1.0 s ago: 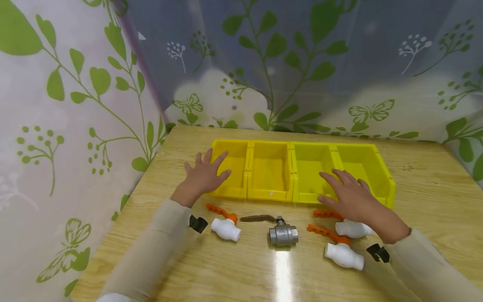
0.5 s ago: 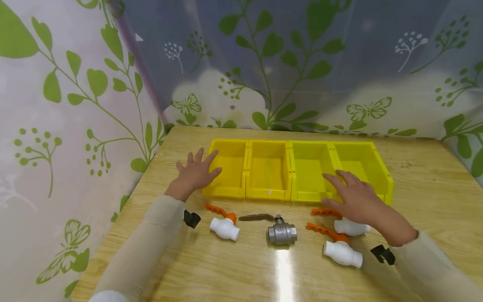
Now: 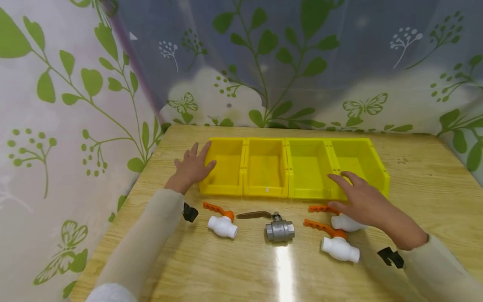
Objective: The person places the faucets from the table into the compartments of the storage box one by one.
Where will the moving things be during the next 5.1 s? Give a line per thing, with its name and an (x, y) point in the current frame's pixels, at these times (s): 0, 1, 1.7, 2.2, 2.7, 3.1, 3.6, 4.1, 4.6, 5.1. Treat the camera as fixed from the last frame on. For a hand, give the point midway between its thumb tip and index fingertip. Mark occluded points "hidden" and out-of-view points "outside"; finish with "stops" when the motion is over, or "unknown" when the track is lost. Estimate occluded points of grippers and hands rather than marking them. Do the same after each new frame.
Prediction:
right hand: (324, 189) (328, 213) (330, 219) stops

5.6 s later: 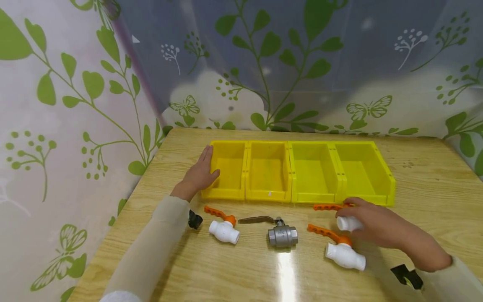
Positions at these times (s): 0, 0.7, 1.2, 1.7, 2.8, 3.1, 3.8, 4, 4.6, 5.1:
white plastic valve with orange handle: (350, 221) (354, 217) (356, 217) (356, 215) (360, 212) (359, 211) (362, 206) (364, 205) (369, 202) (370, 200)
right hand: (338, 224) (341, 219) (342, 220) (342, 218) (346, 214) (345, 213) (347, 208) (349, 207) (354, 204) (356, 202)

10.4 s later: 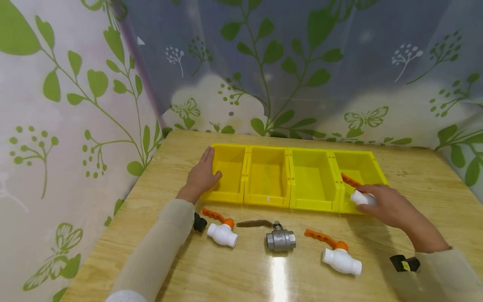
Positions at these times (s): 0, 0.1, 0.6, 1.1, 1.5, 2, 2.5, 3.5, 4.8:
white plastic valve with orange handle: (364, 197) (364, 197) (362, 194) (361, 191) (360, 190) (359, 189) (357, 190) (354, 190) (351, 188)
right hand: (351, 196) (350, 196) (348, 194) (347, 191) (347, 190) (345, 189) (343, 189) (338, 188) (336, 183)

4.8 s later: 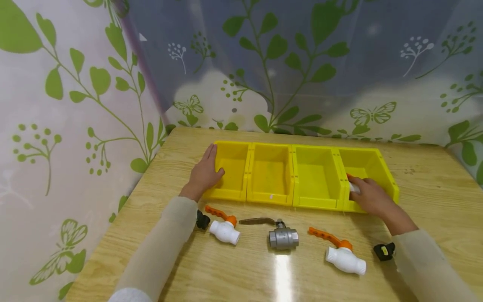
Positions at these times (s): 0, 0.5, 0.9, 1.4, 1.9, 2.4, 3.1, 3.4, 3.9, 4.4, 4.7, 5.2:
right hand: (341, 181) (341, 180) (339, 180) (342, 181) (343, 186) (341, 189) (329, 197) (323, 201) (314, 209) (308, 214) (306, 218) (303, 222)

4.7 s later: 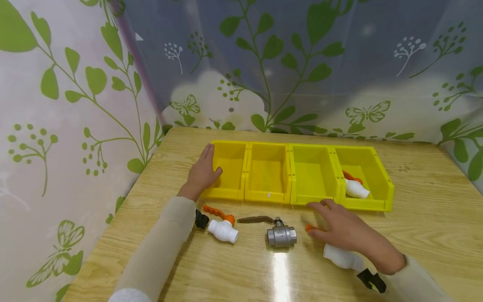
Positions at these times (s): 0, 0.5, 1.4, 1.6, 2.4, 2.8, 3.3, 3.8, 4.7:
white plastic valve with orange handle: (341, 257) (341, 257) (341, 257) (341, 257) (332, 251) stops
right hand: (304, 216) (301, 219) (302, 232) (304, 236) (314, 243) (316, 246) stops

